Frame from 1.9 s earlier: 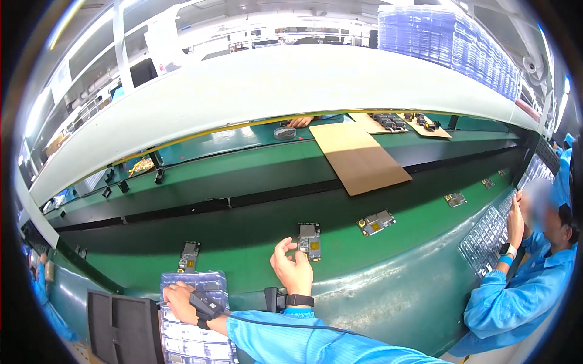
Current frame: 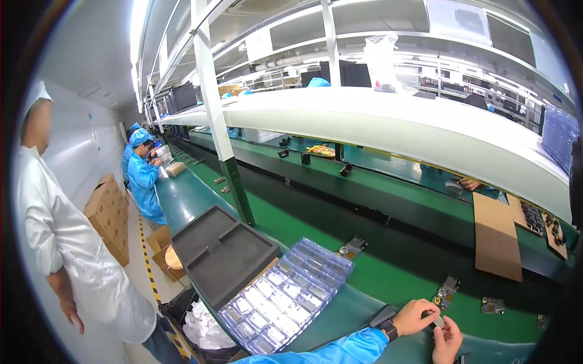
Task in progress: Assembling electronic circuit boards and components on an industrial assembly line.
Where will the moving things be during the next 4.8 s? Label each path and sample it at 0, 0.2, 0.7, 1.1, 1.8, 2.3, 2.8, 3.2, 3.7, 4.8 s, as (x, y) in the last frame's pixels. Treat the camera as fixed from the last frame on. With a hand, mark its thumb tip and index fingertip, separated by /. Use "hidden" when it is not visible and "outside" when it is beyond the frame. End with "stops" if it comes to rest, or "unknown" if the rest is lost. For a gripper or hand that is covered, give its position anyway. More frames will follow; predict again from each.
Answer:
circuit board with yellow ring: (352, 248) (352, 248) (352, 248) (352, 248) (352, 248) (352, 248) (352, 248) (352, 248) (352, 248) (450, 306)
small metal shield cover: (438, 321) (437, 321) (434, 324) (434, 323) (433, 324) (433, 323) (432, 324) (430, 325) (426, 330) (440, 325)
left hand: (435, 315)/(436, 312) (435, 315)/(438, 311) (435, 317)/(435, 316) (436, 316)/(435, 316) (430, 320)/(435, 314) (430, 318)/(435, 312) (427, 319)/(433, 314) (428, 322)/(434, 316) (418, 304)/(421, 298) (435, 310)/(443, 298)
right hand: (438, 328)/(444, 317) (437, 329)/(443, 320) (433, 332)/(438, 324) (435, 330)/(438, 324) (430, 332)/(438, 323) (430, 333)/(437, 325) (431, 333)/(439, 325) (428, 335)/(434, 326) (423, 338)/(431, 330) (437, 338)/(446, 327)

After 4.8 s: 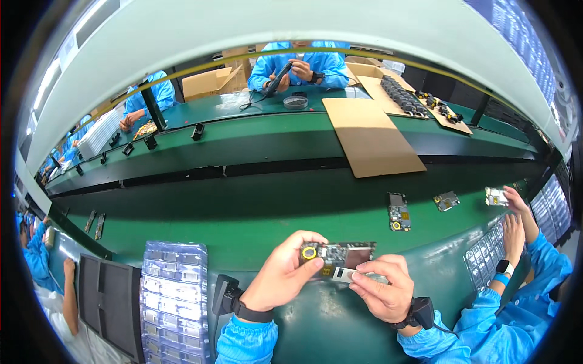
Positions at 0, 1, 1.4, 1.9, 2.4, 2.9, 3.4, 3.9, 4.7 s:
circuit board with yellow ring: (337, 258) (335, 284) (340, 284) (343, 280) (351, 279) (336, 286) (347, 290) stops
small metal shield cover: (344, 274) (334, 280) (338, 279) (346, 275) (348, 275) (340, 282) (347, 284) stops
left hand: (324, 262)/(326, 242) (318, 293)/(329, 258) (316, 293)/(331, 261) (330, 270)/(338, 253) (337, 262)/(343, 252) (330, 279)/(336, 259) (333, 282)/(340, 263) (334, 279)/(335, 264) (333, 293)/(337, 269)
right hand: (353, 286)/(353, 276) (350, 289)/(344, 286) (355, 288)/(349, 286) (362, 283)/(358, 278) (369, 282)/(365, 276) (357, 292)/(353, 290) (362, 294)/(363, 291) stops

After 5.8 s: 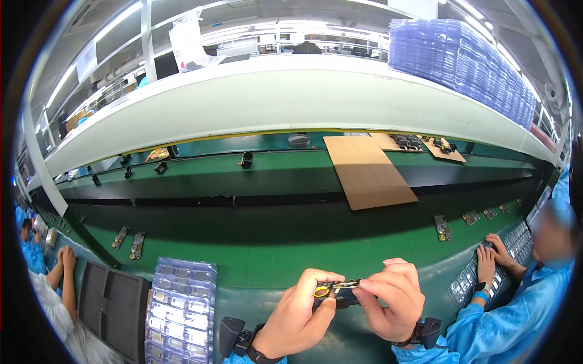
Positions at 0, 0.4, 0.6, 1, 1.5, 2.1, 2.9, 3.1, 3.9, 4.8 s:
circuit board with yellow ring: (341, 294) (340, 294) (339, 295) (341, 296) (337, 293) (369, 270) (365, 270) (368, 272) (366, 277) (347, 305)
left hand: (334, 298)/(335, 281) (331, 298)/(333, 280) (332, 299)/(335, 281) (339, 292)/(336, 282) (333, 290)/(329, 279) (353, 289)/(348, 272) (346, 283)/(343, 274) (349, 283)/(344, 274) (340, 296)/(343, 277) (334, 291)/(343, 283)
right hand: (355, 292)/(361, 284) (355, 292)/(361, 283) (354, 292)/(357, 284) (355, 292)/(359, 286) (349, 288)/(354, 282) (365, 282)/(361, 275) (361, 286)/(357, 269) (363, 288)/(359, 272) (365, 290)/(360, 275) (359, 295)/(350, 285)

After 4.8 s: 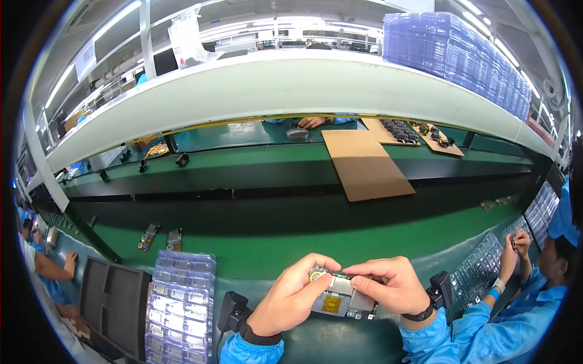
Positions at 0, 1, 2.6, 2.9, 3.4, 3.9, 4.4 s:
circuit board with yellow ring: (344, 294) (342, 242) (353, 220) (356, 220) (375, 226) stops
small metal shield cover: (341, 286) (326, 246) hidden hidden hidden hidden hidden
left hand: (329, 278)/(338, 269) (320, 242)/(313, 233) (323, 252)/(324, 245) (328, 247)/(327, 241) (325, 244)/(324, 236) (313, 247)/(312, 241) (307, 249)/(309, 242)
right hand: (354, 282)/(346, 272) (341, 265)/(335, 241) (348, 241)/(351, 218) (325, 253)/(324, 232) (167, 297)/(159, 282) (168, 303)/(162, 284) (168, 284)/(169, 281)

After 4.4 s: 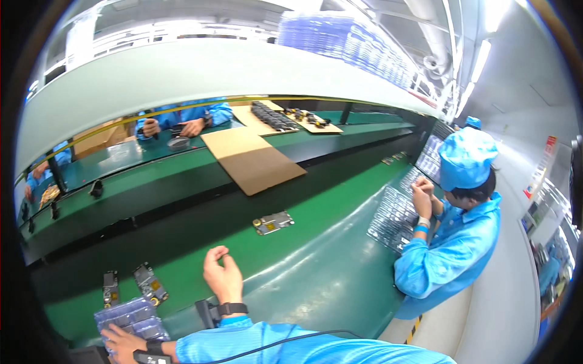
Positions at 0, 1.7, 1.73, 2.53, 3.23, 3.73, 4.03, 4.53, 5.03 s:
circuit board with yellow ring: (150, 283) (150, 283) (150, 283) (186, 262) (273, 257) (310, 261) (306, 259) (317, 267) (306, 273)
small metal shield cover: hidden (216, 316) (223, 314) (259, 280) (278, 260) (293, 252) (282, 266) hidden hidden
left hand: (223, 257)/(222, 250) (215, 266)/(216, 258) (214, 267)/(214, 258) (183, 279)/(165, 261) (245, 270)/(240, 266) (278, 294)/(280, 271) (278, 289)/(277, 272) (283, 281)/(280, 276) (276, 281)/(274, 285)
right hand: (119, 355)/(117, 351) (212, 324)/(209, 311) (220, 322)/(216, 309) (272, 289)/(267, 283) (277, 263)/(272, 253) (293, 252)/(287, 240) (285, 260)/(278, 247) (289, 272)/(281, 265) (291, 285)/(283, 277)

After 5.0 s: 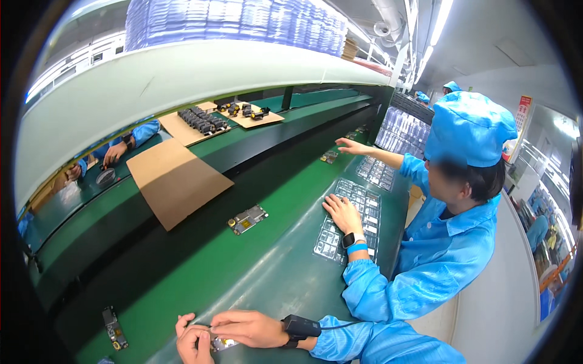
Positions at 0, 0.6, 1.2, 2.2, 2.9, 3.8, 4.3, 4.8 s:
circuit board with yellow ring: (221, 340) (213, 333) (209, 328) (201, 339) (197, 347) (192, 351) (190, 351) (184, 352)
small metal shield cover: hidden (219, 327) (235, 330) (228, 341) (224, 346) (219, 353) (215, 353) (211, 353)
left hand: (208, 332)/(210, 334) (226, 343)/(211, 327) (234, 344)/(218, 324) (209, 340)/(213, 330) (210, 348)/(210, 338) (209, 353)/(204, 344) (210, 355)/(204, 347) (205, 352)/(197, 339)
right hand: (226, 335)/(213, 329) (237, 319)/(228, 311) (251, 336)/(240, 328) (243, 346)/(231, 341) (239, 351)/(227, 346) (234, 356)/(222, 351) (227, 355)/(217, 348) (219, 352)/(214, 344)

